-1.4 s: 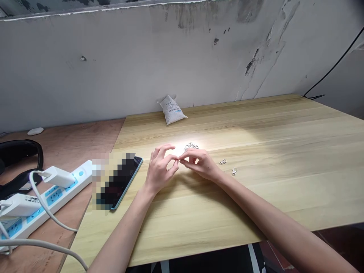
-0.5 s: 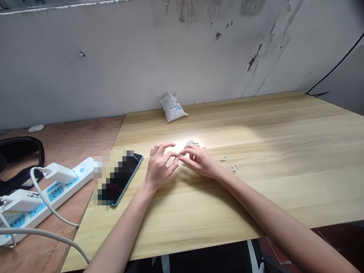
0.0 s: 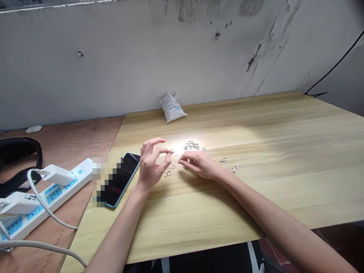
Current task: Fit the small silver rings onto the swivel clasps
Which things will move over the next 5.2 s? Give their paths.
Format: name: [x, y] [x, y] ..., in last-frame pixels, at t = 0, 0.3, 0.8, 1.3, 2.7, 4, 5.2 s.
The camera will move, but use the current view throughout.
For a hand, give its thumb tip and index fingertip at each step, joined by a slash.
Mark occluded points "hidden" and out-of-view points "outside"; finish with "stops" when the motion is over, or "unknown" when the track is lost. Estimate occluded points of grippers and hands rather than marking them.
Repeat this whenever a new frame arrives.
silver swivel clasp: [172, 152] [180, 158] [179, 160] [178, 162] [222, 160] hidden hidden
silver swivel clasp: [203, 149] [203, 149] [203, 149] [203, 149] [200, 150] [183, 157] [182, 160]
left hand: [168, 153]/[170, 153] [176, 158]/[178, 160] [176, 161]/[178, 163] [174, 160]/[176, 162] [174, 161]/[177, 161] [181, 159]/[183, 160] [179, 160]/[183, 161]
right hand: [180, 163]/[180, 166] [181, 160]/[180, 167] [181, 162]/[179, 165] [184, 164]/[179, 169] [204, 150]/[204, 152] [182, 155]/[183, 162] [180, 154]/[187, 165]

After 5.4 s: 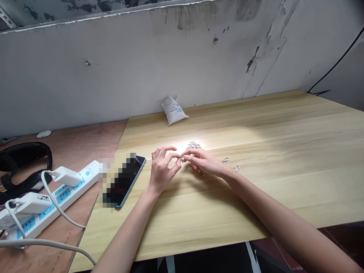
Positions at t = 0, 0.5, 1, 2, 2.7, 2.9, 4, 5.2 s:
silver swivel clasp: [183, 159] [184, 155] [181, 160] [182, 156] [208, 160] [208, 163] hidden hidden
silver swivel clasp: hidden hidden hidden hidden hidden hidden [193, 153] [185, 158]
small silver ring: [181, 158] [181, 157] [179, 160] [178, 157] [176, 164] [176, 164] hidden hidden
left hand: [179, 158]/[181, 158] [179, 160]/[181, 160] [178, 160]/[180, 161] [177, 158]/[179, 159] [173, 166]/[173, 168] [173, 167]/[172, 169] [174, 163]/[177, 166] [184, 163]/[186, 164]
right hand: [183, 158]/[182, 162] [187, 155]/[185, 157] [183, 164]/[180, 168] [185, 157]/[183, 160] [209, 153]/[212, 158] [203, 148]/[204, 150] [197, 154]/[196, 154] [184, 159]/[186, 162]

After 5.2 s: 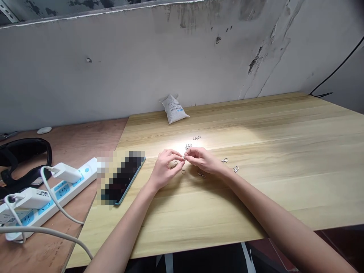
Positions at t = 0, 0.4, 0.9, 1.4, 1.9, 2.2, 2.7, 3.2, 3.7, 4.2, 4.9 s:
silver swivel clasp: [185, 158] [184, 157] [184, 160] [177, 155] [182, 160] [184, 157] [184, 160] [184, 163] [184, 157] [182, 155] [186, 155]
small silver ring: [184, 159] [183, 159] [182, 161] [174, 155] [180, 159] [181, 159] [183, 162] [183, 163] [182, 158] [180, 156] [176, 157]
left hand: [184, 163]/[185, 163] [184, 161]/[184, 163] [182, 163]/[183, 165] [174, 155]/[174, 157] [179, 159]/[180, 161] [180, 161]/[181, 164] [184, 165]/[183, 167] [187, 173]/[191, 175] [181, 159]/[182, 162] [178, 158]/[181, 159] [174, 159]/[175, 161]
right hand: [183, 159]/[186, 162] [184, 160]/[186, 163] [185, 163]/[185, 165] [185, 165]/[184, 168] [183, 165]/[186, 170] [187, 156]/[187, 158] [184, 158]/[182, 161] [186, 163]/[184, 168] [187, 156]/[187, 157] stops

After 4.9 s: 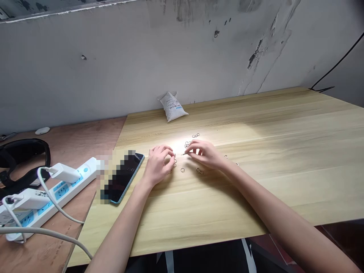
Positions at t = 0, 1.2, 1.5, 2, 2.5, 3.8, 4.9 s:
left hand: [173, 157]/[174, 159] [179, 164]/[181, 167] [180, 165]/[182, 168] [175, 161]/[179, 162] [175, 157]/[177, 154] [178, 157]/[179, 157] [178, 156]/[181, 157]
right hand: [188, 154]/[186, 156] [186, 146]/[186, 147] [184, 146]/[188, 151] [186, 150]/[188, 154] [180, 151]/[180, 154] [179, 157]/[178, 160] [180, 155]/[179, 150]

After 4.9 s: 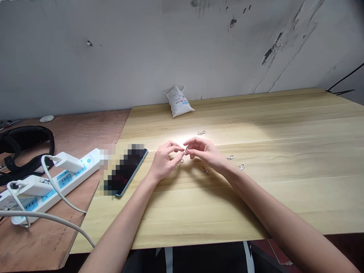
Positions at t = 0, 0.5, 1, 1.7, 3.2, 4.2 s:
right hand: [186, 152]/[184, 147] [186, 152]/[183, 147] [187, 155]/[182, 151] [187, 153]/[184, 156] [184, 151]/[180, 151] [188, 152]/[181, 151]

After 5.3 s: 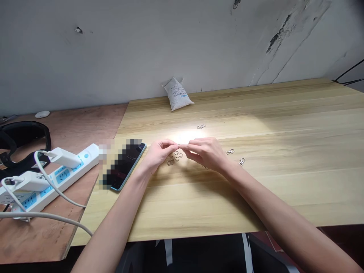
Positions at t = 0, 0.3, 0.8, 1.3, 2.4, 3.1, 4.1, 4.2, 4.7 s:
silver swivel clasp: [180, 146] [183, 144] [183, 150] [213, 147] hidden hidden hidden hidden hidden
silver swivel clasp: hidden hidden hidden [197, 146] [185, 144] [181, 144] [185, 147] [185, 149] [185, 158]
left hand: [180, 147]/[179, 150] [177, 146]/[179, 148] [173, 143]/[174, 144] [171, 153]/[171, 155] [183, 148]/[185, 148] [178, 145]/[179, 146] [180, 149]/[181, 149] [181, 149]/[183, 150] [176, 150]/[177, 152]
right hand: [186, 149]/[181, 153] [186, 144]/[186, 148] [183, 149]/[184, 155] [212, 141]/[215, 145] [186, 143]/[183, 146] [181, 147]/[180, 144] [188, 148]/[185, 146] [186, 149]/[185, 158] [187, 156]/[189, 164]

